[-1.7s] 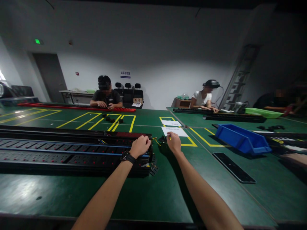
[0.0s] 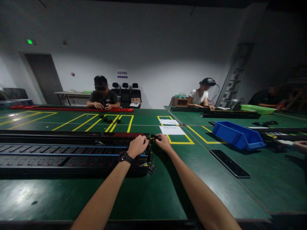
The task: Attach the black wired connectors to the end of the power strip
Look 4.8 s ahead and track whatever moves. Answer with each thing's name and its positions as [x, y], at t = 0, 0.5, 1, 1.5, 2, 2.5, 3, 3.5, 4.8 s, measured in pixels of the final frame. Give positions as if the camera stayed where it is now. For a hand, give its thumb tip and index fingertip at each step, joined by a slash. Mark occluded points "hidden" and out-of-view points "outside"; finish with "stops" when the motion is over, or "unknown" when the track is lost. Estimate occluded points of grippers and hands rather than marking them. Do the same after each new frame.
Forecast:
small black terminal connector: [151, 169] [151, 169] [151, 169] [151, 169] [157, 166] [174, 148] [174, 148] stops
right hand: [157, 140]/[155, 137] [153, 139]/[153, 137] [153, 140]/[154, 137] [155, 157]/[154, 155] [159, 163]/[160, 164] [178, 146]/[178, 148] [178, 144]/[179, 147] [154, 171]/[151, 162] [153, 168]/[151, 163]

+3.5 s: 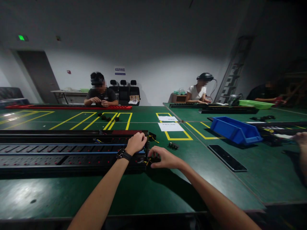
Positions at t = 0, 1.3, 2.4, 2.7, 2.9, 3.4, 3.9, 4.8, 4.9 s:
black plastic end cap: [155, 157] [154, 158] [153, 159] [152, 158] [152, 158] [149, 157] [148, 153] [156, 148] [159, 145]
right hand: [152, 167]/[150, 158] [151, 164]/[149, 160] [152, 163]/[147, 162] [150, 163]/[146, 161] [150, 163]/[145, 162] [153, 158]/[146, 157] [172, 145]/[168, 146] [155, 149]/[155, 149] [161, 146]/[160, 146]

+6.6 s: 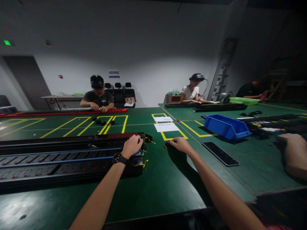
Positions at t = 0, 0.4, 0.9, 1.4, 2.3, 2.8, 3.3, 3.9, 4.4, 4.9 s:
right hand: [171, 142]/[171, 144] [170, 142]/[171, 144] [173, 139]/[173, 142] [173, 140]/[172, 144] [171, 144]/[171, 145] [147, 154]/[140, 149] [141, 150]/[140, 151] [167, 133]/[167, 135] [160, 141]/[158, 137] [148, 146]/[145, 144]

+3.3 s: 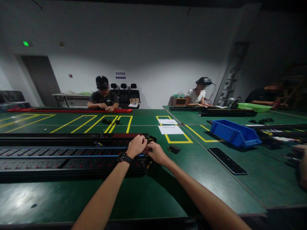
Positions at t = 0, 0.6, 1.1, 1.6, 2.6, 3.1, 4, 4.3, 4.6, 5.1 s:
black connector block: hidden hidden hidden [152, 147] [166, 137] [184, 136] [178, 140] [175, 144] [175, 146] [176, 147]
right hand: [146, 151]/[145, 152] [173, 135]/[173, 138] [165, 143]/[163, 140] [153, 147]/[150, 145] [168, 137]/[165, 137] [187, 136]/[186, 134] [181, 138]/[179, 137] [179, 140]/[176, 138] [177, 141]/[175, 141] [177, 144]/[176, 146]

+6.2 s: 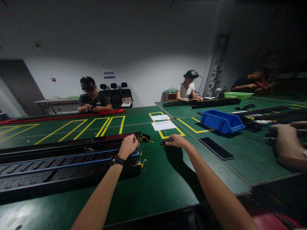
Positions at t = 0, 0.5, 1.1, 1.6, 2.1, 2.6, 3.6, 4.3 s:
black connector with yellow wire: [146, 137] [146, 137] [146, 137] [146, 137] [149, 136] [148, 139] [155, 134] [155, 134]
small black terminal connector: [164, 143] [165, 143] [165, 143] [160, 137] hidden hidden hidden hidden
right hand: [167, 144]/[167, 142] [169, 145]/[168, 143] [168, 141]/[168, 140] [159, 138]/[157, 137] [153, 133]/[152, 134] [147, 138]/[150, 140] [175, 133]/[174, 135] [176, 135]/[176, 137]

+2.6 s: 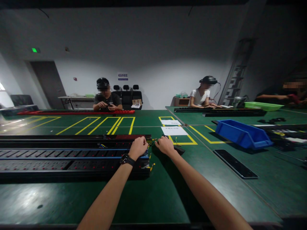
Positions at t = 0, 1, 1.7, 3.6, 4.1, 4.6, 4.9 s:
black connector with yellow wire: [158, 142] [165, 138] stops
right hand: [157, 141]/[159, 143] [187, 140]/[186, 142] [188, 141]/[187, 144] unknown

